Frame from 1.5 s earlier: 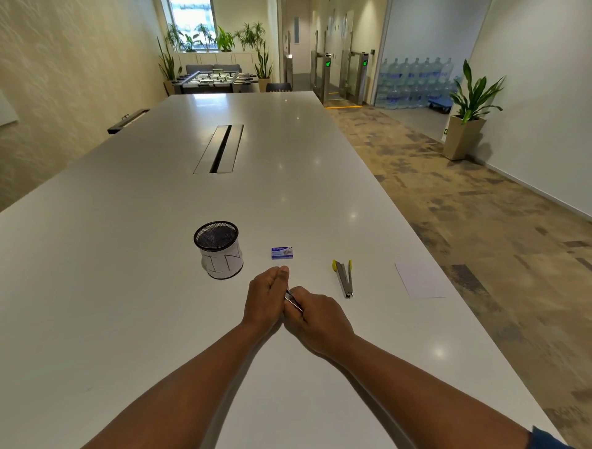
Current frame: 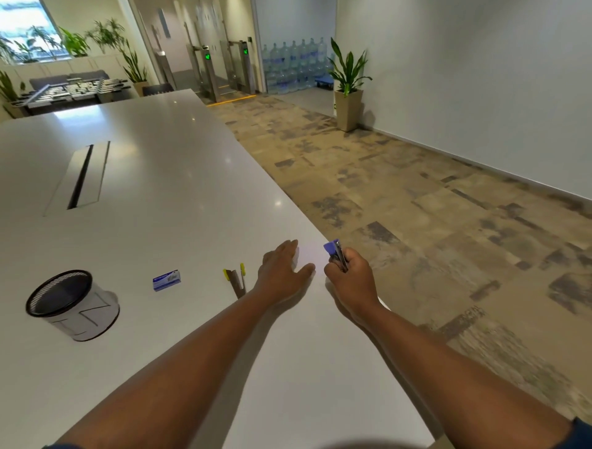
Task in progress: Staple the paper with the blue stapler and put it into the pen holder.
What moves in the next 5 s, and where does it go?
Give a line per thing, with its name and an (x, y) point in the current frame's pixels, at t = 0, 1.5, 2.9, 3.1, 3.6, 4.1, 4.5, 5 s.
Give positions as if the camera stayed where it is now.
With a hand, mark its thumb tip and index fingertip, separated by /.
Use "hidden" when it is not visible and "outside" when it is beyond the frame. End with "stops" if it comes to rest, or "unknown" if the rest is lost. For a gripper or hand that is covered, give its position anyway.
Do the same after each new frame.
blue stapler: (338, 256) (202, 270) (188, 277) (190, 276) (183, 280) (186, 274) (191, 272) (187, 277)
small white paper: (296, 256) (143, 307) (133, 327) (135, 328) (134, 334) (140, 334) (131, 331) (130, 335)
left hand: (311, 264)/(293, 242) (144, 304)/(136, 298) (147, 301)/(139, 300) (149, 301)/(137, 294) (152, 302)/(144, 295) (152, 303)/(152, 297) (140, 292)/(149, 298) (138, 289)/(148, 306)
right hand: (333, 270)/(340, 272) (178, 293)/(178, 283) (164, 301)/(167, 298) (165, 302)/(166, 296) (153, 302)/(151, 300) (156, 290)/(159, 298) (167, 291)/(166, 299) (166, 296)/(169, 305)

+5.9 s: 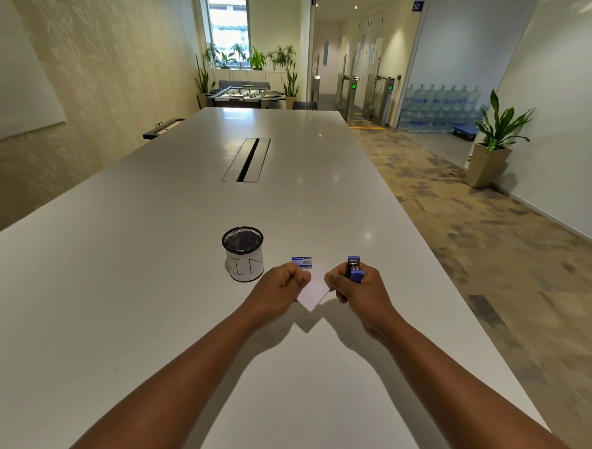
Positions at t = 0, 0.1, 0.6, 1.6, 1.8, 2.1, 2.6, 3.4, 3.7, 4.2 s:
blue stapler: (354, 269) (353, 270) (356, 275) (353, 287) (338, 312) (326, 313) (319, 308) (321, 307) (321, 296) (313, 287)
small white paper: (313, 290) (312, 290) (309, 287) (308, 280) (306, 277) (308, 281) (312, 285) (298, 275) (293, 271) (293, 267)
left hand: (306, 273)/(298, 289) (304, 272)/(296, 290) (308, 268)/(285, 288) (304, 284)/(298, 271) (302, 282)/(295, 269) (303, 282)/(298, 268) (303, 280)/(302, 275) (285, 272)/(284, 269) (281, 269)/(280, 266) (282, 264)/(282, 262)
right hand: (330, 279)/(332, 284) (328, 280)/(331, 285) (330, 283)/(333, 291) (328, 286)/(333, 288) (324, 294)/(321, 292) (315, 290)/(312, 284) (310, 289)/(307, 278) (310, 296)/(312, 290) (315, 288)/(332, 294) (304, 280)/(327, 286)

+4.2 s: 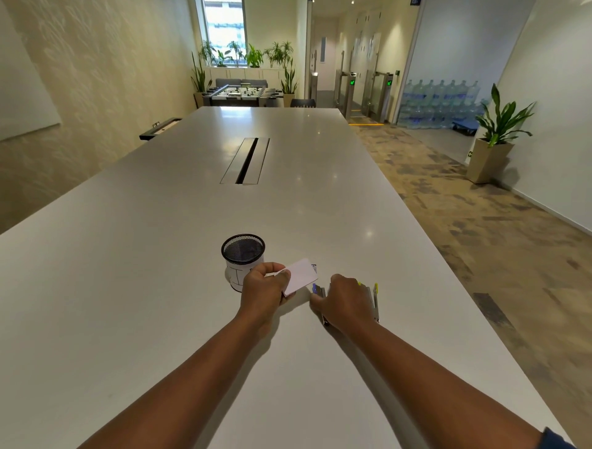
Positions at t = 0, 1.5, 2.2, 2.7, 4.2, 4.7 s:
blue stapler: (319, 298) (332, 314) stops
small white paper: (298, 277) (321, 316) (317, 321) stops
left hand: (285, 274)/(285, 272) (307, 310)/(311, 290) (322, 323)/(317, 308) (320, 318)/(316, 306) (318, 317)/(317, 309) (320, 322)/(316, 307)
right hand: (309, 291)/(334, 297) (335, 315)/(339, 309) (332, 322)/(329, 314) stops

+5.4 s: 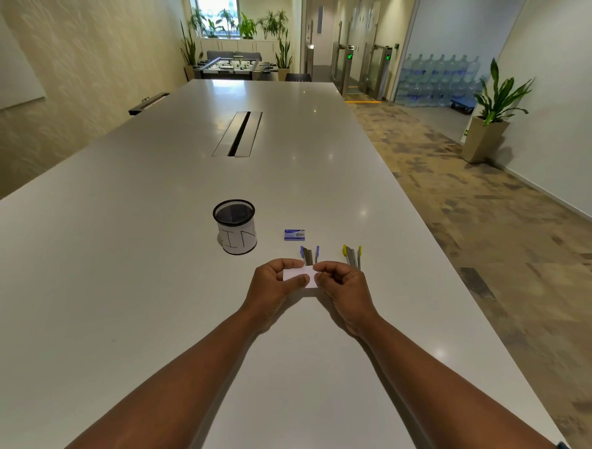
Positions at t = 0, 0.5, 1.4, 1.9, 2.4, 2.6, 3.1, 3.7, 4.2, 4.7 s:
small white paper: (303, 277) (304, 273) (316, 147) (319, 149) (319, 152) (317, 150) (318, 153) (319, 156) (315, 162) (297, 173)
left hand: (306, 276)/(302, 265) (307, 273)/(303, 262) (306, 144)/(313, 147) (303, 143)/(305, 142) (303, 165)/(313, 145) (303, 166)/(312, 142) (301, 154)/(311, 143) (302, 164)/(308, 147) (310, 160)/(305, 151) (293, 188)/(276, 139)
right hand: (317, 277)/(313, 269) (319, 273)/(315, 266) (338, 146)/(333, 143) (339, 160)/(330, 150) (340, 159)/(335, 145) (338, 160)/(334, 142) (336, 165)/(331, 150) (333, 167)/(331, 147) (325, 170)/(325, 149) (315, 182)/(318, 165)

